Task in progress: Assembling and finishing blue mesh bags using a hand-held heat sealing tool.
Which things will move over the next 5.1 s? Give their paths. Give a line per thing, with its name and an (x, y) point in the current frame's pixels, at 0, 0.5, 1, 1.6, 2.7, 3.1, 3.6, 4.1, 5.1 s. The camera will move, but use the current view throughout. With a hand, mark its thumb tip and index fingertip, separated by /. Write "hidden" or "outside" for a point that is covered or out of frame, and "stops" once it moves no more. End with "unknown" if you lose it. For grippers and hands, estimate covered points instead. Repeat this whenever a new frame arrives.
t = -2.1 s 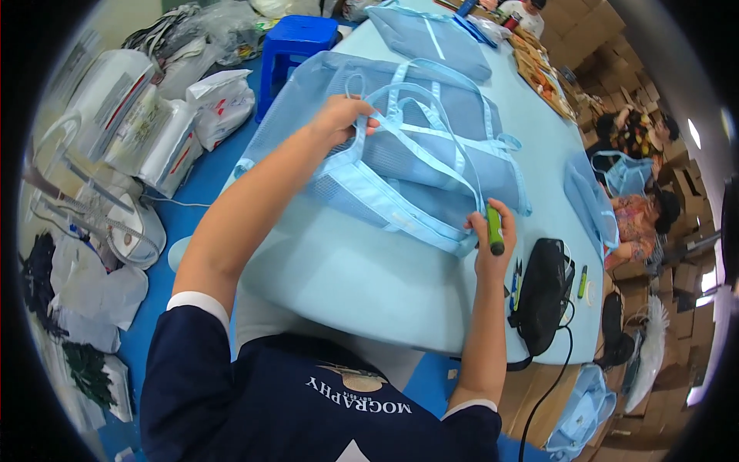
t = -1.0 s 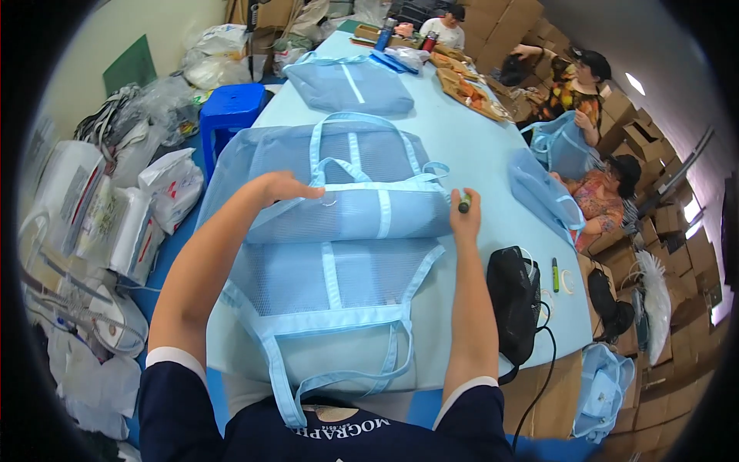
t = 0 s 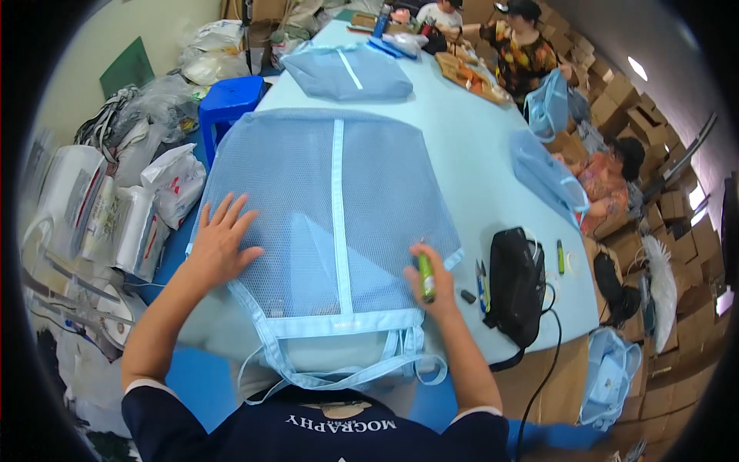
green pen-shaped heat sealing tool: (426, 277) (442, 285) (451, 338) (453, 321) (439, 274) (452, 268) (422, 390) (457, 334) (439, 222)
light blue mesh tote bag: (335, 225) (330, 230) (340, 240) (334, 241) (330, 233) (337, 223) (347, 223) (337, 234) (327, 213)
left hand: (257, 253)/(256, 219) (244, 243)/(242, 218) (240, 303)/(259, 289) (271, 317)/(273, 313) (233, 255)/(245, 239) (361, 320)/(375, 317) (291, 297)/(323, 292) (262, 336)/(287, 326) (280, 204)/(258, 183)
right hand: (411, 272)/(422, 249) (426, 275)/(434, 256) (440, 325)/(451, 303) (431, 320)/(427, 298) (417, 265)/(430, 240) (432, 256)/(446, 237) (400, 378)/(417, 363) (440, 338)/(446, 308) (420, 215)/(427, 206)

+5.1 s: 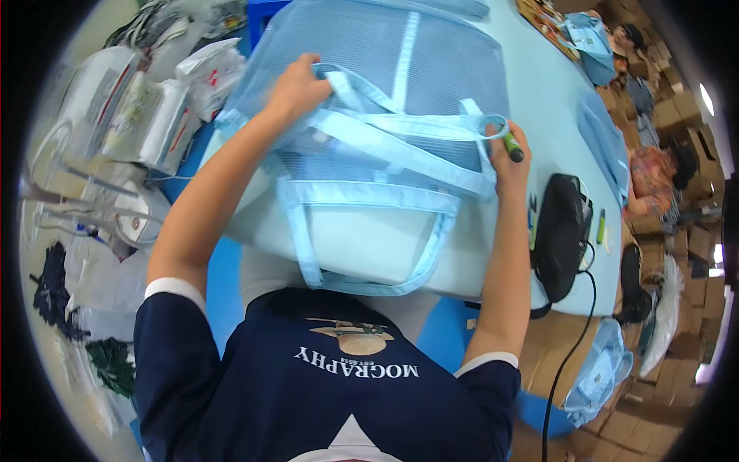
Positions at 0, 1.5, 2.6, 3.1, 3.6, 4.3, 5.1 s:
green pen-shaped heat sealing tool: (509, 142) (407, 214) (427, 195) (467, 203) (534, 204) (529, 166) (566, 205)
light blue mesh tote bag: (387, 104) (395, 119) (396, 110) (391, 123) stops
light blue mesh tote bag: (450, 8) (450, 8) (450, 8) (450, 8) (450, 8) outside (455, 78)
left hand: (339, 80)/(316, 58) (293, 143)/(300, 140) (291, 147)/(297, 140) (315, 177)/(334, 151) outside outside (452, 242)/(457, 224)
right hand: (492, 128)/(500, 122) (384, 213)/(381, 184) (395, 188)/(404, 164) (440, 193)/(450, 165) (523, 184)/(534, 174) (515, 151)/(526, 143) (561, 182)/(581, 180)

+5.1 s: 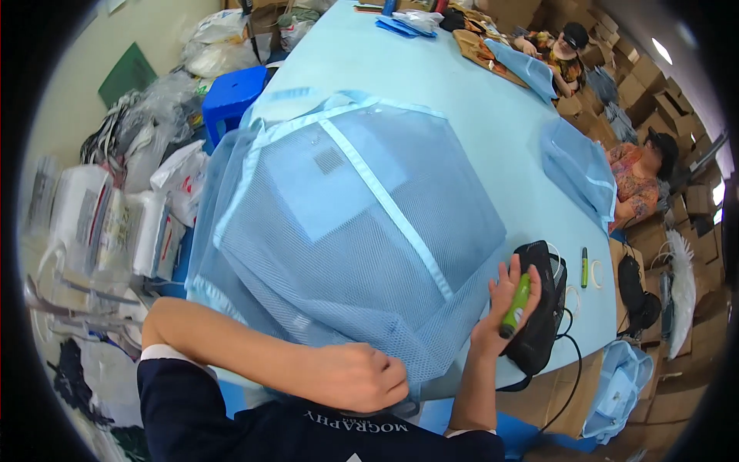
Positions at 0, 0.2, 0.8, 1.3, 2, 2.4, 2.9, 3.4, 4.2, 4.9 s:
green pen-shaped heat sealing tool: (516, 304) (477, 324) (480, 330) (375, 291) (396, 353) (445, 300) (455, 362) (435, 360) (441, 358) (433, 360)
light blue mesh tote bag: (369, 225) (362, 261) (362, 254) (324, 246) (324, 258) (351, 234) (354, 240) stops
left hand: (386, 386)/(386, 375) (377, 369)/(376, 354) (250, 253)/(250, 240) (399, 321)/(408, 328) (296, 386)/(289, 377) (389, 391)/(377, 384) (387, 372)/(396, 353) stops
right hand: (508, 285)/(533, 269) (465, 306)/(501, 292) (477, 319)/(499, 298) (351, 260)/(348, 244) (394, 341)/(390, 333) (451, 294)/(445, 280) (430, 351)/(437, 333) (412, 349)/(420, 340) (416, 348)/(422, 340) (410, 351)/(416, 341)

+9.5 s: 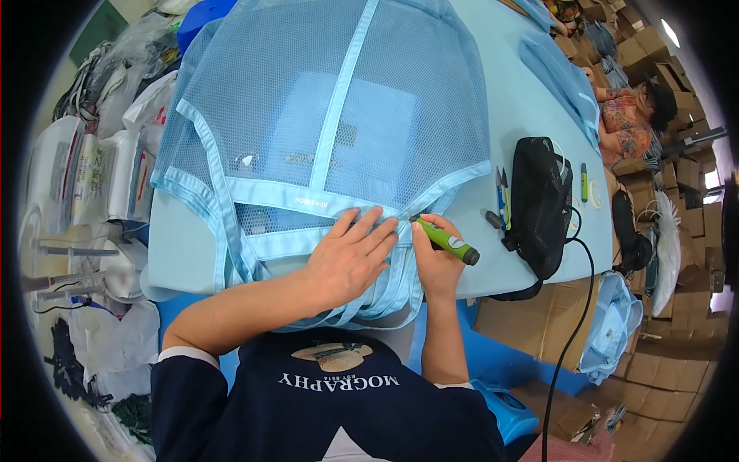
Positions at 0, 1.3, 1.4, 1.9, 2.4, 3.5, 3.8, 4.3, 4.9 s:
green pen-shaped heat sealing tool: (447, 240) (480, 246) (472, 244) (317, 176) (328, 167) (399, 167) (369, 188) (356, 201) (358, 199)
light blue mesh tote bag: (339, 98) (339, 98) (339, 98) (339, 98) (339, 98) (356, 88) (352, 90) stops
right hand: (415, 226)/(424, 218) (455, 223)/(466, 212) (444, 221)/(455, 208) (279, 186)/(283, 168) (291, 174)/(294, 161) (368, 160)/(367, 151) (328, 196)/(332, 185) (321, 211)/(325, 203) (325, 209)/(325, 200)

